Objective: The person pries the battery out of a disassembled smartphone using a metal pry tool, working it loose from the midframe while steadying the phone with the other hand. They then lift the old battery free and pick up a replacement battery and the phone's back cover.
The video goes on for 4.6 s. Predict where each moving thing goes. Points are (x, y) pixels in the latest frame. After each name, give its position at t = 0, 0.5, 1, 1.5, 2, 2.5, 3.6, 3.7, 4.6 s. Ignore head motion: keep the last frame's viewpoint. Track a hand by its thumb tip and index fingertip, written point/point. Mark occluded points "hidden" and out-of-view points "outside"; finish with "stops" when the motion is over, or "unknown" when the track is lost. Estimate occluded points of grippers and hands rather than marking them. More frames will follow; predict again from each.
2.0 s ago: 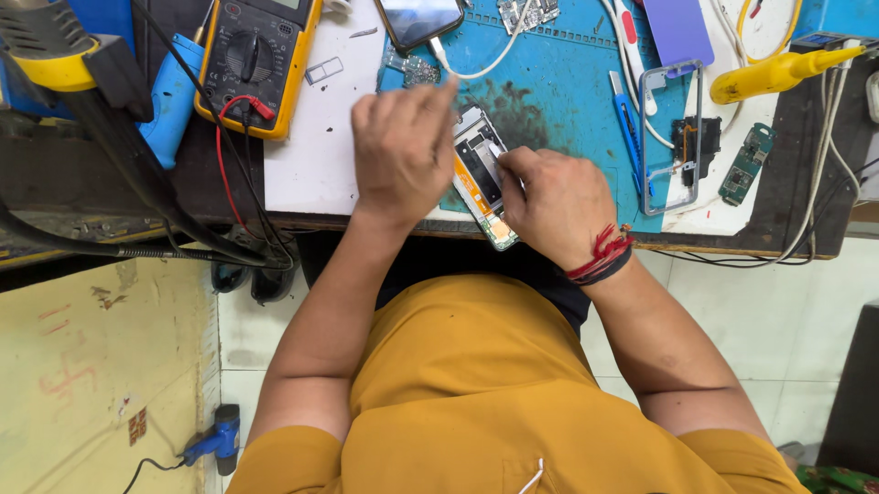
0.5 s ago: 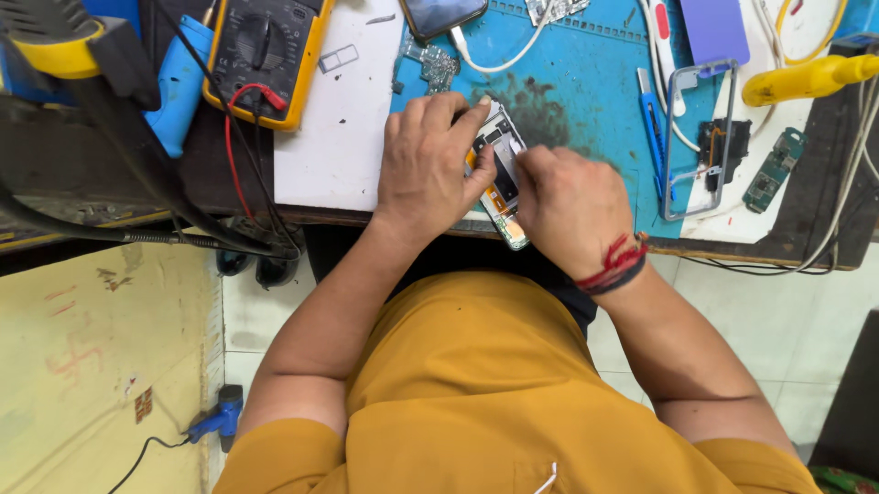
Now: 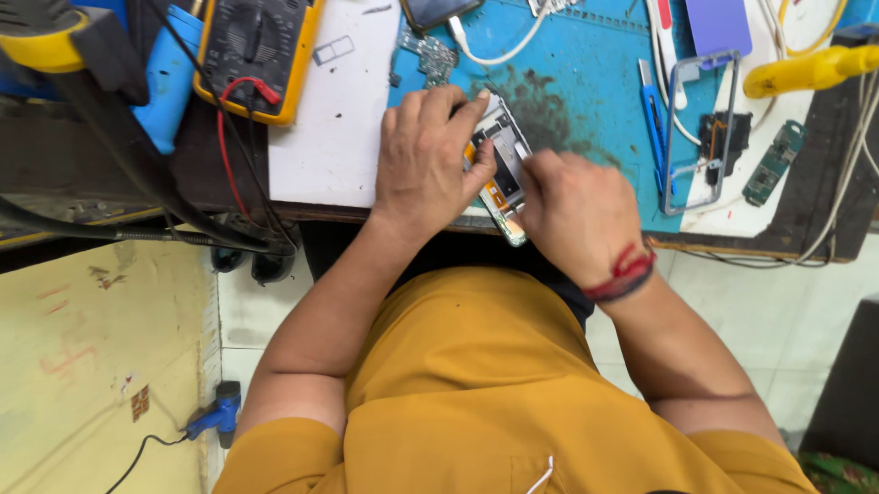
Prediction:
right hand: (518, 172)/(526, 171) (519, 162)/(525, 161) (522, 161)/(526, 160) (513, 155)/(519, 153) (511, 147)/(515, 144) (510, 151)/(519, 155) (506, 146)/(511, 147) stops

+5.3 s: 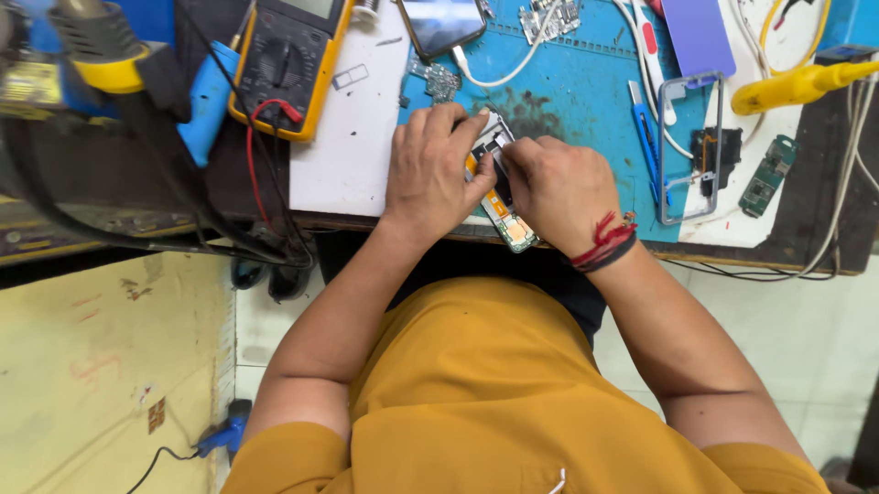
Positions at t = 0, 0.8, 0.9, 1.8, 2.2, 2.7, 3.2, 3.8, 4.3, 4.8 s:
thin metal pry tool: hidden hidden hidden (484, 202) (469, 215) (523, 199) (499, 223) (496, 225) (536, 210) (543, 223)
left hand: (487, 159)/(486, 115) (483, 151)/(481, 109) (482, 150)/(479, 110) (479, 186)/(479, 186) (444, 172)/(441, 181) (406, 141)/(376, 89) (474, 208)/(482, 211) (451, 200)/(469, 213) (491, 225)/(500, 224) (515, 250)/(517, 240)
right hand: (507, 162)/(511, 159) (504, 153)/(518, 153) (503, 149)/(515, 147) (494, 216)/(496, 197) (492, 232)/(493, 215) (527, 202)/(524, 181) (519, 232)/(507, 218) (528, 241)/(520, 239) (576, 209)/(564, 200) (588, 204)/(555, 207)

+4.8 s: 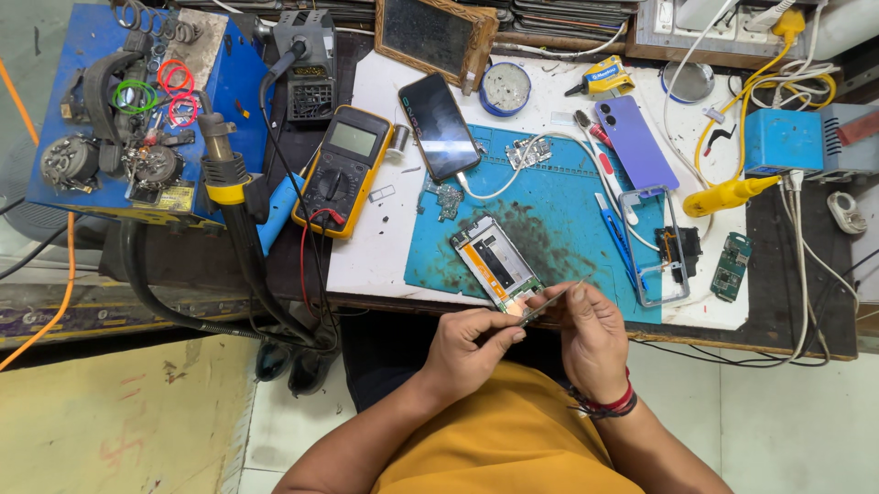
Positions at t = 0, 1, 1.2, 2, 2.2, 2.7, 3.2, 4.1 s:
thin metal pry tool: (541, 307) (571, 310) (572, 287) (508, 242) (506, 242) (506, 240) (535, 235) (591, 226)
left hand: (518, 332)/(519, 323) (514, 338)/(504, 337) (494, 300)/(481, 298) (502, 291)/(472, 230) (501, 292)/(471, 231) (494, 292)/(467, 232) (489, 316)/(482, 310) (507, 330)/(505, 267)
right hand: (579, 291)/(552, 294) (557, 307)/(544, 311) (564, 290)/(560, 280) (516, 278)/(512, 259) (512, 278)/(511, 259) (507, 275)/(502, 252) (517, 310)/(511, 304) (580, 251)/(591, 221)

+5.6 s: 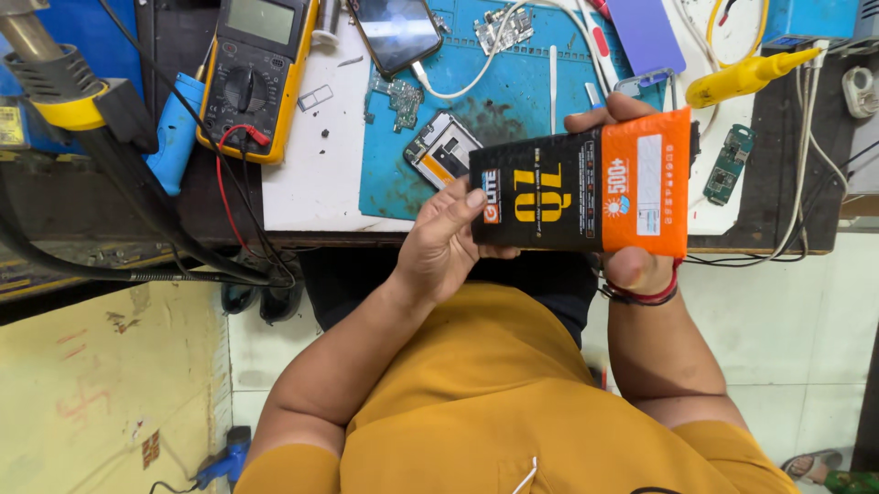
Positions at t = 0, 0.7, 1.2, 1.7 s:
disassembled smartphone: (453, 159) (453, 159) (453, 159) (463, 176)
black and orange package: (582, 188) (667, 21) stops
replacement phone panel with green back: hidden (465, 158) (593, 159) (611, 155)
left hand: (477, 195)/(504, 179) (420, 177)/(431, 173) (454, 216)/(442, 138) (471, 238)/(519, 164)
right hand: (632, 256)/(626, 108) (559, 197)/(664, 112) (627, 197)/(577, 141) (677, 158)/(592, 132)

